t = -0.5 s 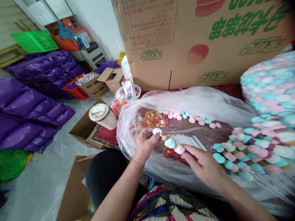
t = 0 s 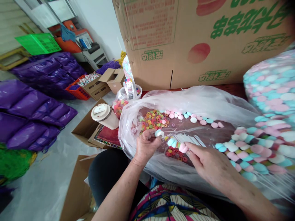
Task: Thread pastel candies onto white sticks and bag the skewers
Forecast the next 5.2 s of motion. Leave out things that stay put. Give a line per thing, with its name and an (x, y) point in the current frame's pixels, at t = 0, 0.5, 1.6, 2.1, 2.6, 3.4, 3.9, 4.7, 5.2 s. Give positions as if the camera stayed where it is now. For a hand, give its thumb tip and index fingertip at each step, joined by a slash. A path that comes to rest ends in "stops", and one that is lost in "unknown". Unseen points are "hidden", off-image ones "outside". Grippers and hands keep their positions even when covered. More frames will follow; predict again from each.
pastel candy skewer: (174, 143) (173, 141) (161, 140) (158, 140) (157, 141) outside hidden hidden hidden
white and blue candy: (159, 133) (160, 132) (155, 135) (151, 133) (153, 135) hidden hidden hidden hidden
left hand: (162, 137)/(159, 132) (163, 137)/(159, 131) (155, 138)/(156, 133) (150, 123)/(153, 129) (159, 125)/(156, 131) (171, 126)/(165, 124) (163, 115)/(164, 117) (162, 127)/(162, 121) (163, 129)/(162, 129)
right hand: (189, 151)/(183, 151) (187, 148)/(182, 148) (173, 148)/(167, 147) (170, 148)/(168, 148) (165, 151)/(160, 147) outside (210, 127)/(207, 130) (190, 116)/(187, 116) (194, 141)/(195, 145)

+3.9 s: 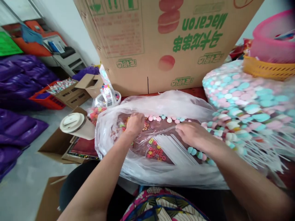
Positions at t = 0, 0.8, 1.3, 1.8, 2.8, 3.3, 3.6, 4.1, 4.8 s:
white stick: hidden hidden hidden hidden (159, 126) (153, 133) (149, 134) (146, 146) (149, 135)
pink candy: hidden hidden hidden hidden (141, 133) (139, 136) (141, 137) (142, 137) (141, 141)
left hand: (142, 120)/(143, 122) (141, 132)/(142, 126) (143, 134)/(142, 134) (145, 133)/(145, 133) (140, 132)/(142, 132) (143, 137)/(142, 135) (146, 140)/(144, 136) (144, 140)/(146, 137) (144, 144)/(144, 141)
right hand: (181, 127)/(180, 130) (166, 119)/(165, 119) (171, 141)/(173, 144) (156, 127)/(156, 126) (150, 131)/(147, 129) (147, 137)/(143, 131) (142, 138)/(143, 140) (150, 144)/(139, 140) (144, 141)/(142, 141)

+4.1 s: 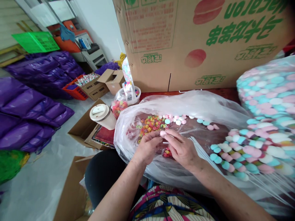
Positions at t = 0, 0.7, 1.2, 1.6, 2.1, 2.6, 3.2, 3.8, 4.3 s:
white stick: (166, 143) (170, 132) hidden hidden hidden (165, 142) (168, 142) (171, 141) (167, 143)
pink candy: (163, 133) (161, 137) (158, 134) (158, 136) (160, 140) (160, 139) (172, 141) (176, 143) (171, 145)
left hand: (166, 137)/(167, 134) (166, 141)/(164, 138) (162, 137)/(160, 134) (162, 138)/(160, 136) (163, 142)/(162, 140) (161, 143)/(162, 138) (168, 143)/(171, 135) (164, 134)/(163, 134) (164, 142)/(165, 141)
right hand: (170, 141)/(159, 136) (164, 137)/(162, 137) (174, 144)/(165, 134) (175, 145)/(166, 136) (172, 147)/(167, 143) (177, 151)/(171, 149) (180, 147)/(174, 147) (183, 150)/(178, 151) (178, 152)/(172, 151)

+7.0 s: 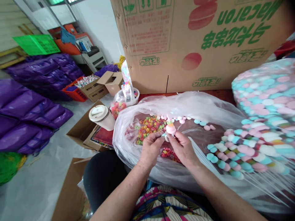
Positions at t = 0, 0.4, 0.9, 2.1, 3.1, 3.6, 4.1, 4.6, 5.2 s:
white stick: (171, 128) (174, 127) (169, 129) (167, 144) (166, 140) (165, 137) (158, 146) (185, 136) (177, 142)
pink candy: (171, 130) (174, 127) (169, 129) (170, 147) (168, 143) (166, 138) (159, 147) (188, 139) (180, 145)
white and blue candy: (165, 136) (165, 136) (164, 137) (158, 135) (159, 134) (160, 134) (156, 140) (183, 134) (174, 139)
left hand: (166, 137)/(166, 134) (169, 140)/(168, 134) (170, 142)/(168, 136) (158, 138)/(157, 132) (159, 138)/(160, 132) (159, 136)/(158, 130) (157, 129)/(158, 138) (169, 128)/(170, 128) (162, 132)/(162, 133)
right hand: (166, 136)/(164, 137) (166, 134)/(165, 134) (166, 136)/(168, 141) (176, 153)/(176, 157) (174, 150)/(170, 146) (170, 143)/(167, 146) (164, 154)/(160, 158) (189, 141)/(193, 153) (185, 149)/(183, 154)

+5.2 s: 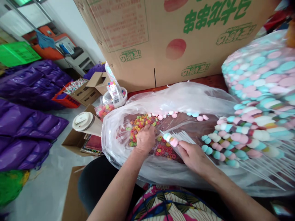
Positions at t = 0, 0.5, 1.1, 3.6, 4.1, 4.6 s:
white stick: (171, 139) (167, 142) (178, 135) (163, 128) (166, 142) (165, 141)
pink candy: (174, 142) (171, 144) (182, 138) (165, 133) (171, 145) (170, 145)
white and blue candy: (167, 137) (164, 139) (176, 133) (161, 124) (163, 139) (162, 139)
left hand: (155, 131)/(155, 132) (157, 131)/(155, 132) (162, 128)/(164, 128) (158, 139)/(157, 134) (153, 135)/(153, 132) (152, 137)/(153, 132)
right hand: (179, 146)/(178, 151) (176, 148)/(175, 153) (185, 143)/(184, 148) (162, 138)/(160, 138) (178, 151)/(174, 151) (179, 151)/(177, 153)

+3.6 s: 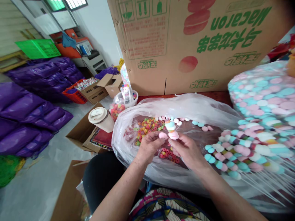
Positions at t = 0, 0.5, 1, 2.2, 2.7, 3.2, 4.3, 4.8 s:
white stick: (172, 130) (172, 145) (171, 144) (160, 145) (177, 142) hidden hidden hidden
pink candy: (173, 135) (176, 148) (175, 147) (163, 148) (182, 146) hidden hidden hidden
white and blue candy: (171, 126) (169, 142) (168, 141) (158, 142) (174, 139) hidden hidden hidden
pink candy: (163, 136) (158, 134) (158, 135) (154, 136) (167, 135) hidden hidden hidden
white stick: hidden hidden hidden hidden hidden hidden (176, 127) (174, 141)
pale pink candy: hidden hidden hidden hidden hidden hidden (170, 136) (161, 137)
left hand: (167, 138)/(165, 135) (162, 136)/(161, 133) (160, 137)/(160, 133) (157, 128)/(158, 134) (166, 126)/(166, 126) (168, 136)/(168, 136) (162, 135)/(160, 135) (165, 141)/(163, 136)
right hand: (170, 138)/(167, 140) (183, 154)/(179, 154) (184, 154)/(182, 156) (167, 157)/(162, 154) (192, 155)/(186, 155) unknown

